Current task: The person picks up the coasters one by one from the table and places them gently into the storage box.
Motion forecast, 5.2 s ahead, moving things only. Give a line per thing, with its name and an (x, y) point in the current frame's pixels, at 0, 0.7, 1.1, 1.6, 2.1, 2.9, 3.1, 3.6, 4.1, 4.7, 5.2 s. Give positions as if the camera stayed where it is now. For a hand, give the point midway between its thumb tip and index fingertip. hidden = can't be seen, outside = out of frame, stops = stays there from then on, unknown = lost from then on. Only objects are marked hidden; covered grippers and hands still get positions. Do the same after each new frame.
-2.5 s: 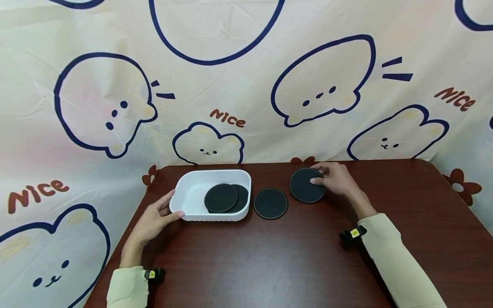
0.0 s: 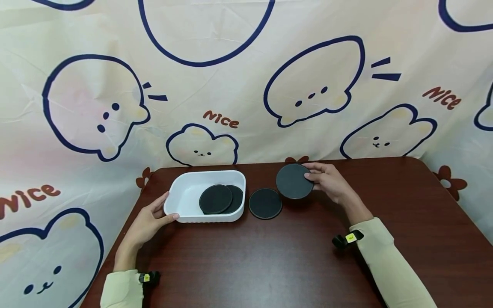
round black coaster: (294, 181) (287, 183) (281, 183) (271, 184) (261, 184) (241, 183) (237, 184) (230, 186) (224, 188) (219, 191) (216, 193)
right hand: (298, 169) (292, 170) (287, 171) (276, 173) (266, 173) (247, 172) (243, 173) (236, 175) (229, 175) (223, 178) (218, 180)

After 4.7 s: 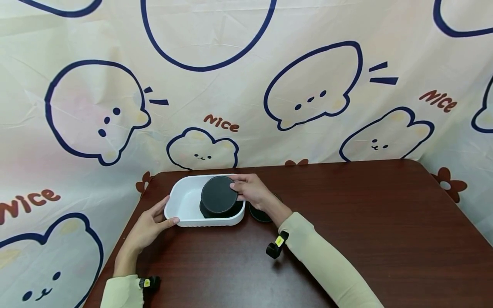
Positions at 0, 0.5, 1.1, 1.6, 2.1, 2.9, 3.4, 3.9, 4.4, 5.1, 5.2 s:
round black coaster: (220, 194) (216, 196) (219, 200) (222, 204) stops
right hand: (223, 181) (219, 183) (219, 182) (239, 175) (253, 177) (265, 180) (267, 186) (262, 195) (263, 200) (272, 194) (272, 194)

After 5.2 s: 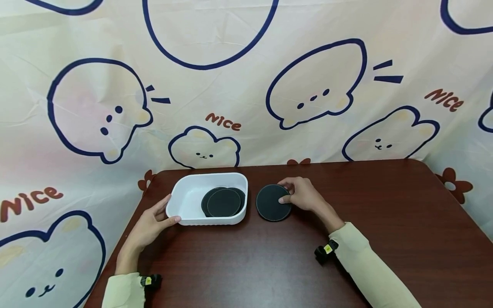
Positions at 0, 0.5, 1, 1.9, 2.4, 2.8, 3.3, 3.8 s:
round black coaster: (273, 203) (275, 202) (274, 202) (272, 197) (269, 195) (258, 194) (246, 192) (238, 193)
right hand: (273, 193) (274, 192) (274, 191) (274, 187) (273, 185) (264, 185) (253, 184) (245, 184)

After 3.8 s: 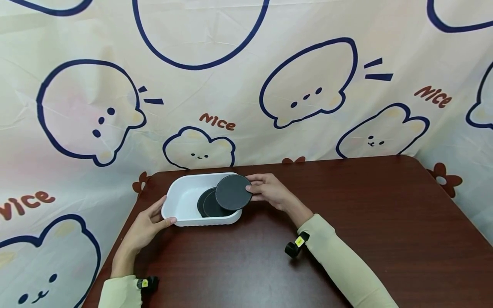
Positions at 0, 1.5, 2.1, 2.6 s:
round black coaster: (233, 192) (217, 193) stops
right hand: (240, 183) (223, 183) (218, 185) (218, 186)

